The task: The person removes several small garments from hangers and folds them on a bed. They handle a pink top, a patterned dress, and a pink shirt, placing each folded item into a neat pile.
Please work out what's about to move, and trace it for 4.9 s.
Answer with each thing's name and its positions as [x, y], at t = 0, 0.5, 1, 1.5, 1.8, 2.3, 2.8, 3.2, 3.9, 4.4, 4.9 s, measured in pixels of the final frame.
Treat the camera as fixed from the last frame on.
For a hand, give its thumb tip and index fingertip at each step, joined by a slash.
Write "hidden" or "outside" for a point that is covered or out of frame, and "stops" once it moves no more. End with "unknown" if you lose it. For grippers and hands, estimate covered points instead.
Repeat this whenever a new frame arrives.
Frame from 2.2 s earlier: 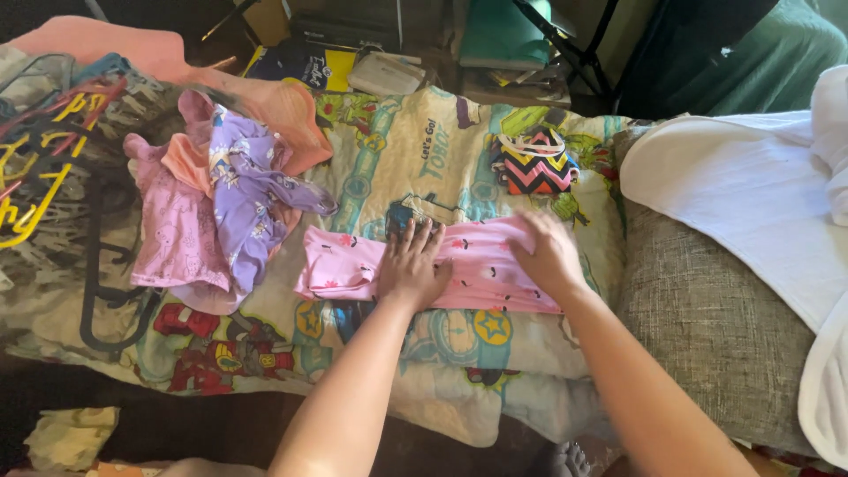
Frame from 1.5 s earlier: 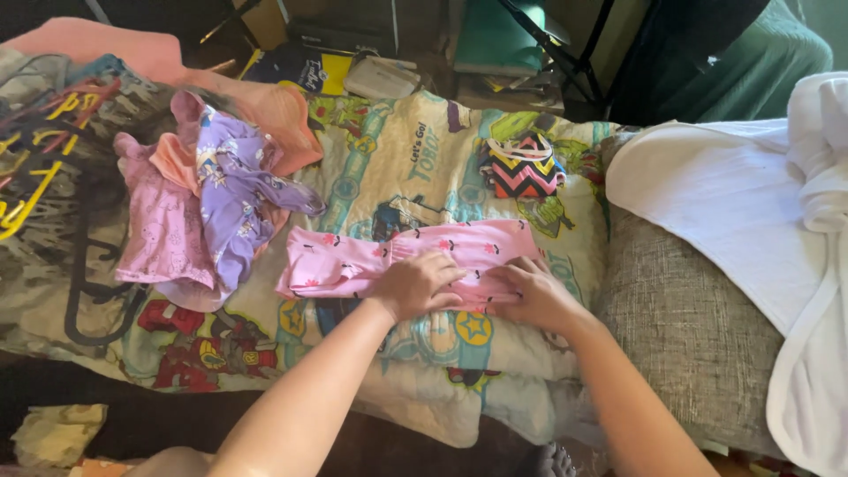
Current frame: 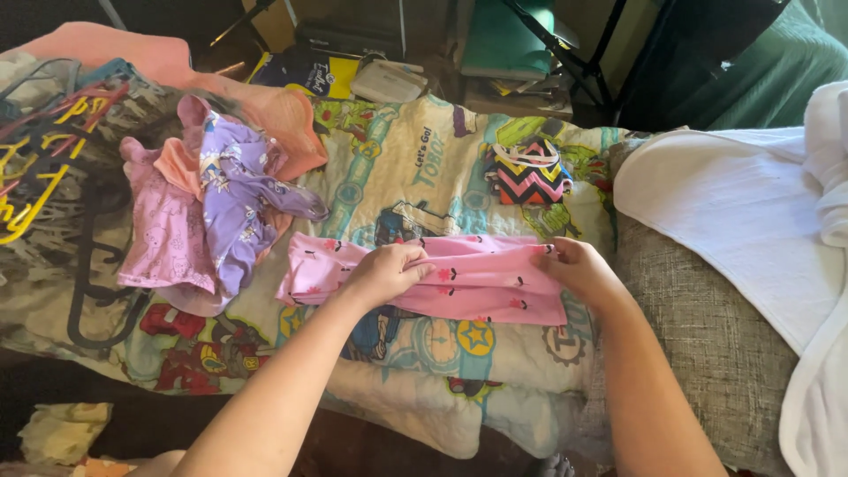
pink patterned garment: [435, 276] [429, 273] [423, 274] [415, 268] [433, 279] [422, 266] [428, 265] [441, 268] stops
left hand: [432, 270]/[420, 268] [424, 248]/[413, 252] [417, 251]/[410, 248] [454, 282]/[467, 265] [448, 231]/[450, 229] [460, 270]/[466, 263] [451, 267]/[447, 242] [446, 260]/[442, 249] [416, 253]/[423, 251] [429, 257]/[430, 257] [417, 257]/[427, 254]
right hand: [533, 260]/[534, 254] [537, 242]/[541, 235] [528, 248]/[540, 239] [501, 300]/[488, 290] [513, 276]/[507, 255] [513, 266]/[512, 236] [511, 264]/[510, 238] [512, 271]/[506, 239] [546, 251]/[546, 238] [543, 242]/[547, 231] [534, 258]/[548, 218]

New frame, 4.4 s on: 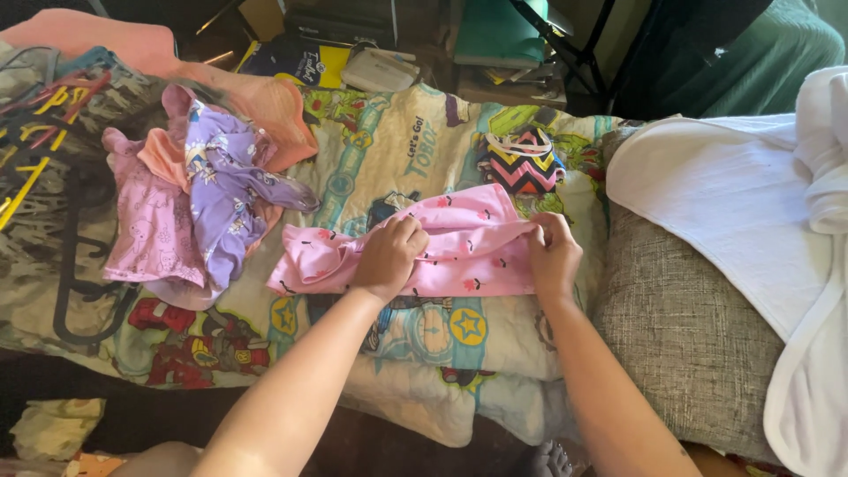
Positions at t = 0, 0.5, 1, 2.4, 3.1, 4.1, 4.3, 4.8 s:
pink patterned garment: [432, 252] [431, 256] [436, 257] [410, 246] [411, 256] [412, 262] [422, 261] [443, 254]
left hand: [418, 247]/[419, 246] [407, 247]/[416, 244] [431, 257]/[425, 249] [461, 270]/[459, 242] [361, 241]/[371, 225] [399, 228]/[399, 217] [412, 245]/[402, 238] [446, 231]/[441, 215]
right hand: [533, 230]/[537, 219] [525, 246]/[538, 207] [535, 257]/[538, 224] [479, 210]/[469, 183] [523, 271]/[508, 254] [474, 252]/[479, 223] [496, 243]/[529, 217] [550, 243]/[558, 229]

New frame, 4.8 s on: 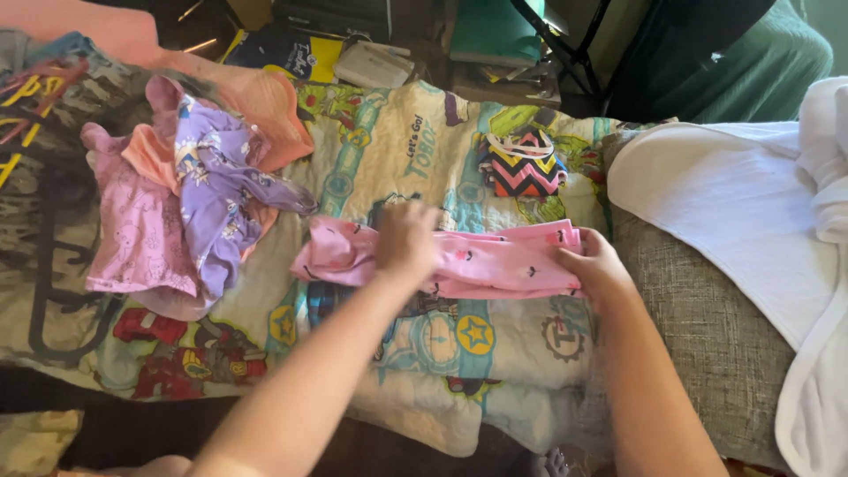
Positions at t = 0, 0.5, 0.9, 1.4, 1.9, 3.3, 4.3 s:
pink patterned garment: [444, 261] [463, 265] [436, 269] [429, 247] [398, 256] [561, 102] [511, 164]
left hand: [448, 237]/[442, 221] [564, 297]/[534, 240] [458, 225]/[502, 225] [416, 223]/[415, 218] [360, 240]/[349, 236] [392, 236]/[378, 210] [386, 236]/[376, 210]
right hand: [553, 250]/[560, 234] [555, 242]/[569, 215] [477, 239]/[497, 206] [462, 263]/[465, 223] [434, 295]/[412, 256] [546, 149]/[535, 126] [486, 166]/[492, 137]

